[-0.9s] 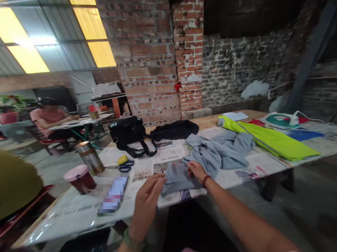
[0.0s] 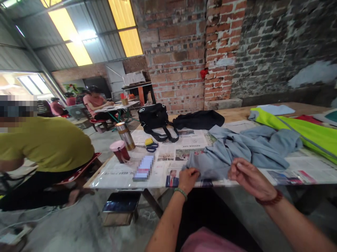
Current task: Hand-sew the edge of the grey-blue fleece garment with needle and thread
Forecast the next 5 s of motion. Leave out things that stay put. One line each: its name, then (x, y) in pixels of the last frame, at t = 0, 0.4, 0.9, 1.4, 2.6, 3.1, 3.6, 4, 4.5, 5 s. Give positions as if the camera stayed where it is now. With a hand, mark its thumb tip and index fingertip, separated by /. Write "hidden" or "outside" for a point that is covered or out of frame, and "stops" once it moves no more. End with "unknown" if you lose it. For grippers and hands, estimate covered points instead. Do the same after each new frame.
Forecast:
sewing needle with thread: (232, 165) (209, 182) (205, 189) (205, 188) (206, 181) (201, 179) stops
left hand: (198, 174)/(200, 174) (195, 176)/(199, 177) (197, 180)/(200, 179) (196, 179)/(199, 178) (200, 185)/(204, 182) stops
right hand: (235, 164)/(231, 163) (211, 182)/(208, 183) (208, 190)/(206, 194) (208, 190)/(206, 194) (211, 186)/(209, 188) (216, 221)/(220, 229) unknown

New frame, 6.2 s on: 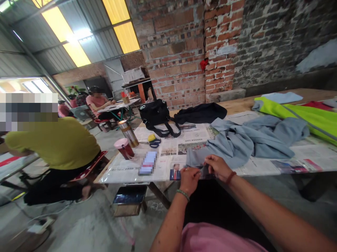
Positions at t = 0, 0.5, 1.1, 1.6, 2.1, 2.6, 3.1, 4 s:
sewing needle with thread: (204, 162) (199, 147) (200, 139) (201, 163) (202, 167) (200, 163) (199, 163) (199, 169)
right hand: (205, 159)/(206, 161) (201, 149)/(200, 147) (201, 139)/(200, 138) (205, 163)/(201, 165) (206, 168)/(201, 170) (205, 166)/(199, 164) (203, 166)/(196, 163) (202, 170)/(200, 172)

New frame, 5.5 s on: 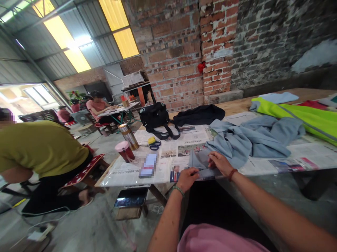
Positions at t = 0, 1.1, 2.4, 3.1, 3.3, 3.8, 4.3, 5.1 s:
sewing needle with thread: (209, 155) (212, 154) (200, 180) (200, 180) (200, 179) (199, 176) (209, 168) (197, 167)
right hand: (209, 156)/(208, 157) (212, 154)/(212, 155) (200, 178)/(200, 183) (200, 179)/(201, 184) (200, 178)/(201, 183) (199, 177)/(200, 181) (207, 168)/(205, 172) (198, 168)/(198, 170)

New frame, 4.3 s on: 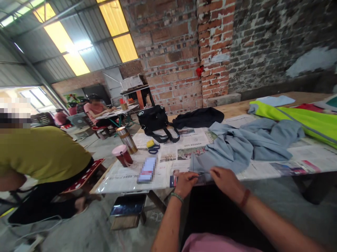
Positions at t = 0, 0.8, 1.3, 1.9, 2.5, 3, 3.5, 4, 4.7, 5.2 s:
sewing needle with thread: (210, 172) (198, 171) (198, 163) (197, 154) (199, 156) (198, 166) (197, 167) (196, 169) (196, 172) (198, 171)
left hand: (196, 180)/(200, 178) (196, 177)/(198, 175) (197, 178)/(198, 176) (192, 173)/(193, 169) (196, 176)/(196, 171) (196, 175)/(197, 174) stops
right hand: (209, 172)/(207, 176) (199, 172)/(199, 174) (199, 159)/(202, 161) (199, 154)/(198, 154) (201, 159)/(198, 160) (203, 168)/(199, 171) (202, 169)/(198, 171) (200, 172)/(196, 174) (200, 177)/(197, 174) (200, 171)/(198, 173)

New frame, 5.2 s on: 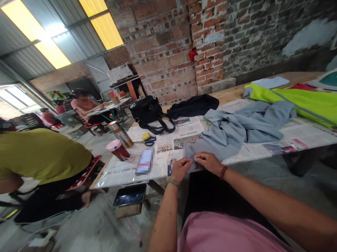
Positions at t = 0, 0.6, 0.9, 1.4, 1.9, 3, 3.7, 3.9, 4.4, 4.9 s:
sewing needle with thread: (194, 159) (191, 147) (192, 138) (203, 128) (213, 143) (241, 180) (225, 136) (224, 139) (195, 166) (195, 163)
left hand: (192, 162)/(193, 164) (192, 163)/(194, 163) (192, 162)/(191, 159) (192, 166)/(195, 160) (195, 164)/(193, 155) (208, 154)/(210, 155) (188, 158)/(189, 160) (188, 158)/(189, 164) (187, 160)/(190, 161) (190, 162)/(192, 161)
right hand: (195, 159)/(194, 161) (191, 146)/(193, 148) (193, 139)/(194, 140) (203, 127)/(204, 128) (214, 143)/(214, 143) (256, 178)/(249, 181) (226, 135)/(228, 135) (225, 142)/(223, 141) (196, 167)/(195, 172) (195, 164)/(196, 170)

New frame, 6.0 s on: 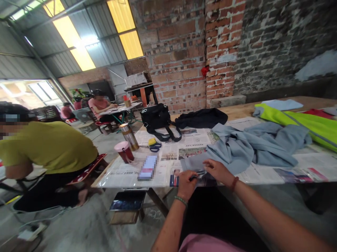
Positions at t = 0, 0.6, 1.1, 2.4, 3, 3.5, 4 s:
sewing needle with thread: (203, 165) (205, 172) (202, 168) (203, 167) (206, 156) (204, 139) (210, 132)
left hand: (194, 179)/(200, 177) (199, 179)/(202, 176) (200, 180)/(203, 179) (199, 177)/(199, 181) (197, 176)/(196, 180) (194, 171)/(190, 180) (194, 171)/(190, 181)
right hand: (207, 168)/(203, 164) (206, 173)/(205, 176) (203, 168)/(203, 170) (202, 166)/(204, 168) (205, 154)/(207, 156) (204, 140)/(206, 139) (210, 131)/(211, 131)

